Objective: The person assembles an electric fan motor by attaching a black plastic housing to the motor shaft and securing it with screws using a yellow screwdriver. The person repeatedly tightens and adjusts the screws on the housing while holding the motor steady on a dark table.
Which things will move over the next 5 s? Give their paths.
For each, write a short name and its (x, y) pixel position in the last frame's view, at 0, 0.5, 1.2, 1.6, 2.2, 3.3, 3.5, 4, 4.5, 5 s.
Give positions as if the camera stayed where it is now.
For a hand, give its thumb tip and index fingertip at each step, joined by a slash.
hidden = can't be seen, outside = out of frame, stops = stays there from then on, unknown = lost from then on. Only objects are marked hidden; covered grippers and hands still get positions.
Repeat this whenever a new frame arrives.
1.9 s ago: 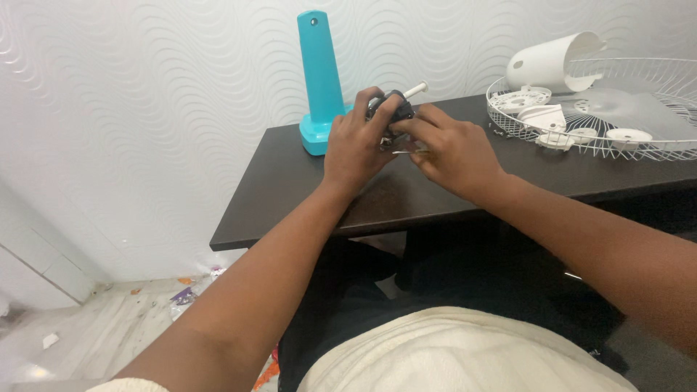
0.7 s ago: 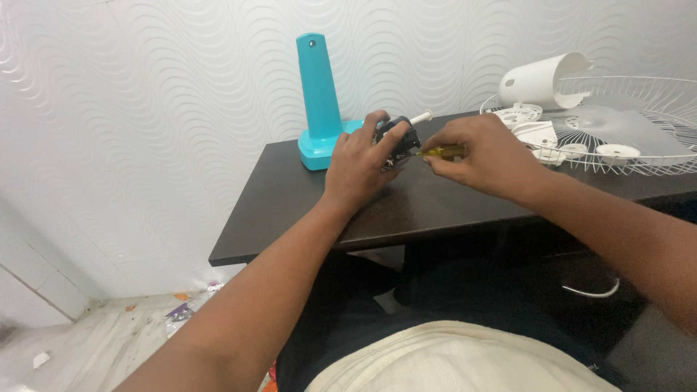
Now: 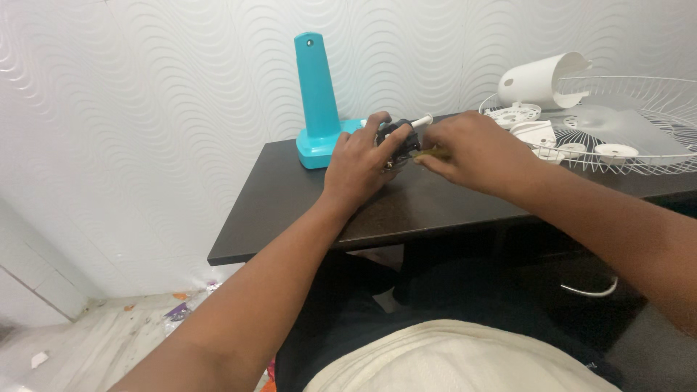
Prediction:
right hand: (418, 162)/(430, 156) (421, 161)/(444, 157) (427, 173)/(441, 160) (424, 174)/(440, 162) (430, 175)/(440, 157) (425, 168)/(441, 154) (421, 169)/(436, 153) (427, 164)/(447, 162) (423, 169)/(434, 150) (426, 169)/(442, 159)

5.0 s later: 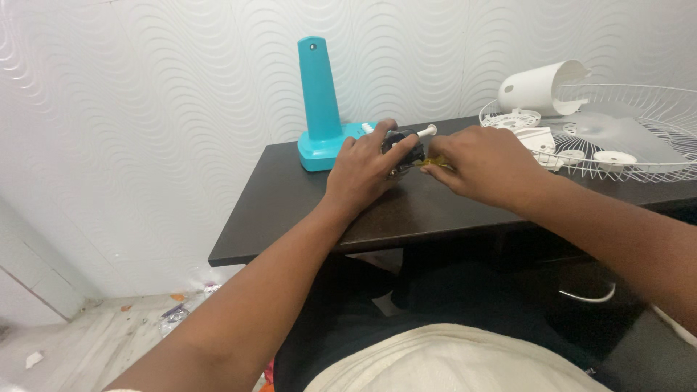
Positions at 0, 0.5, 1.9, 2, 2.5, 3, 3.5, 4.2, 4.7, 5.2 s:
yellow screwdriver: (437, 162) (440, 170) (434, 162) (435, 161) (448, 167) (459, 172) (486, 176) stops
right hand: (427, 172)/(443, 162) (426, 179)/(433, 173) (419, 174)/(429, 168) (418, 173)/(428, 166) (416, 171)/(429, 166) (454, 173)/(464, 171) (496, 162)/(502, 140) (505, 155)/(504, 145) (494, 164)/(486, 152) (497, 146)/(489, 135)

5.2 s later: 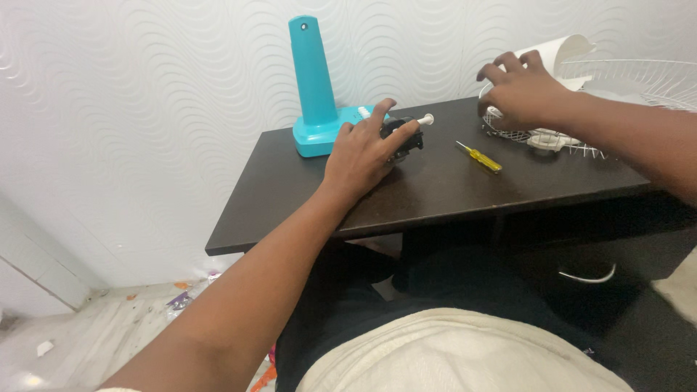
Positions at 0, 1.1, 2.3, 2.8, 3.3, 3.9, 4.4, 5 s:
fan motor with black housing: (400, 137) (375, 118) (381, 123) stops
left hand: (390, 150)/(415, 120) (396, 141)/(363, 91) (400, 148)/(370, 95) (397, 150)/(379, 95) (394, 151)/(381, 95) (396, 139)/(374, 95) stops
right hand: (497, 128)/(489, 117) (434, 117)/(442, 119) (406, 129)/(400, 126) (405, 129)/(403, 128) (408, 137)/(406, 130) (399, 133)/(401, 128) (393, 137)/(392, 128) (393, 137)/(392, 129)

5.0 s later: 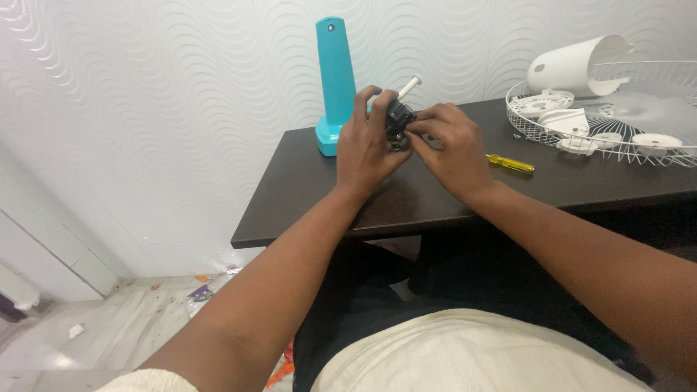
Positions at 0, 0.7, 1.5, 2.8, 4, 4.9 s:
fan motor with black housing: (397, 123) (396, 125) (397, 125) (399, 126) (404, 130) (414, 139)
yellow screwdriver: (503, 161) (503, 161) (503, 161) (487, 157) (451, 135) (460, 156)
left hand: (411, 142)/(391, 93) (409, 143)/(391, 93) (408, 144)/(393, 93) (409, 143)/(395, 92) (409, 151)/(403, 97) (399, 153)/(434, 113)
right hand: (411, 136)/(411, 127) (419, 144)/(410, 130) (425, 141)/(413, 130) (491, 163)/(497, 154) (433, 141)/(439, 134) (452, 166)/(464, 147)

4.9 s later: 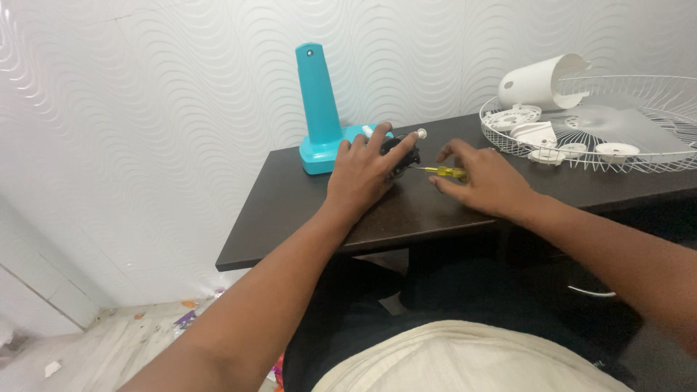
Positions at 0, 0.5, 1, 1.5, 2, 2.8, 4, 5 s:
fan motor with black housing: (399, 156) (397, 156) (398, 156) (399, 156) (399, 156) (399, 156) (387, 144) (386, 145)
yellow screwdriver: (442, 171) (436, 167) (438, 168) (443, 168) (444, 169) (441, 170) (442, 136) (431, 138)
left hand: (385, 169)/(416, 131) (385, 169)/(416, 130) (386, 172)/(416, 131) (385, 169)/(416, 132) (388, 173)/(417, 132) (391, 175)/(418, 131) (395, 175)/(389, 102) (398, 174)/(389, 104)
right hand: (436, 181)/(445, 162) (441, 168)/(443, 163) (440, 172)/(448, 169) (443, 176)/(450, 163) (443, 181)/(450, 157) (442, 174)/(452, 172) (448, 146)/(443, 133) (429, 152)/(428, 139)

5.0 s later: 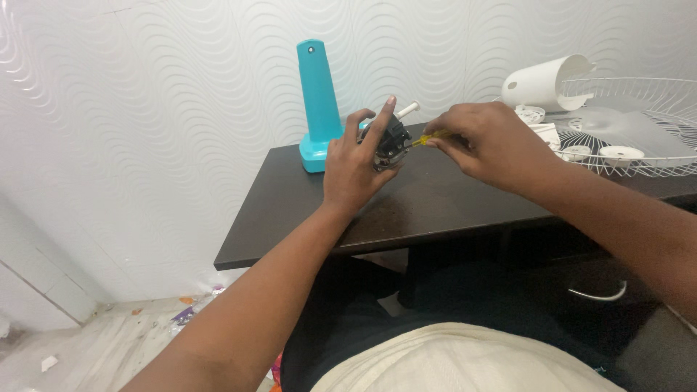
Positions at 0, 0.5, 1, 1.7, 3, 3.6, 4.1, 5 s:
yellow screwdriver: (435, 136) (432, 134) (437, 138) (438, 147) hidden (442, 150) (441, 149) (440, 145)
left hand: (400, 172)/(392, 101) (397, 171)/(394, 100) (399, 169)/(401, 104) (399, 170)/(412, 112) stops
right hand: (432, 150)/(431, 137) (433, 146)/(430, 131) (431, 151)/(443, 138) (435, 147)/(453, 143) (438, 154)/(464, 153) (431, 162)/(453, 151) (433, 156)/(456, 152) (435, 162)/(440, 137)

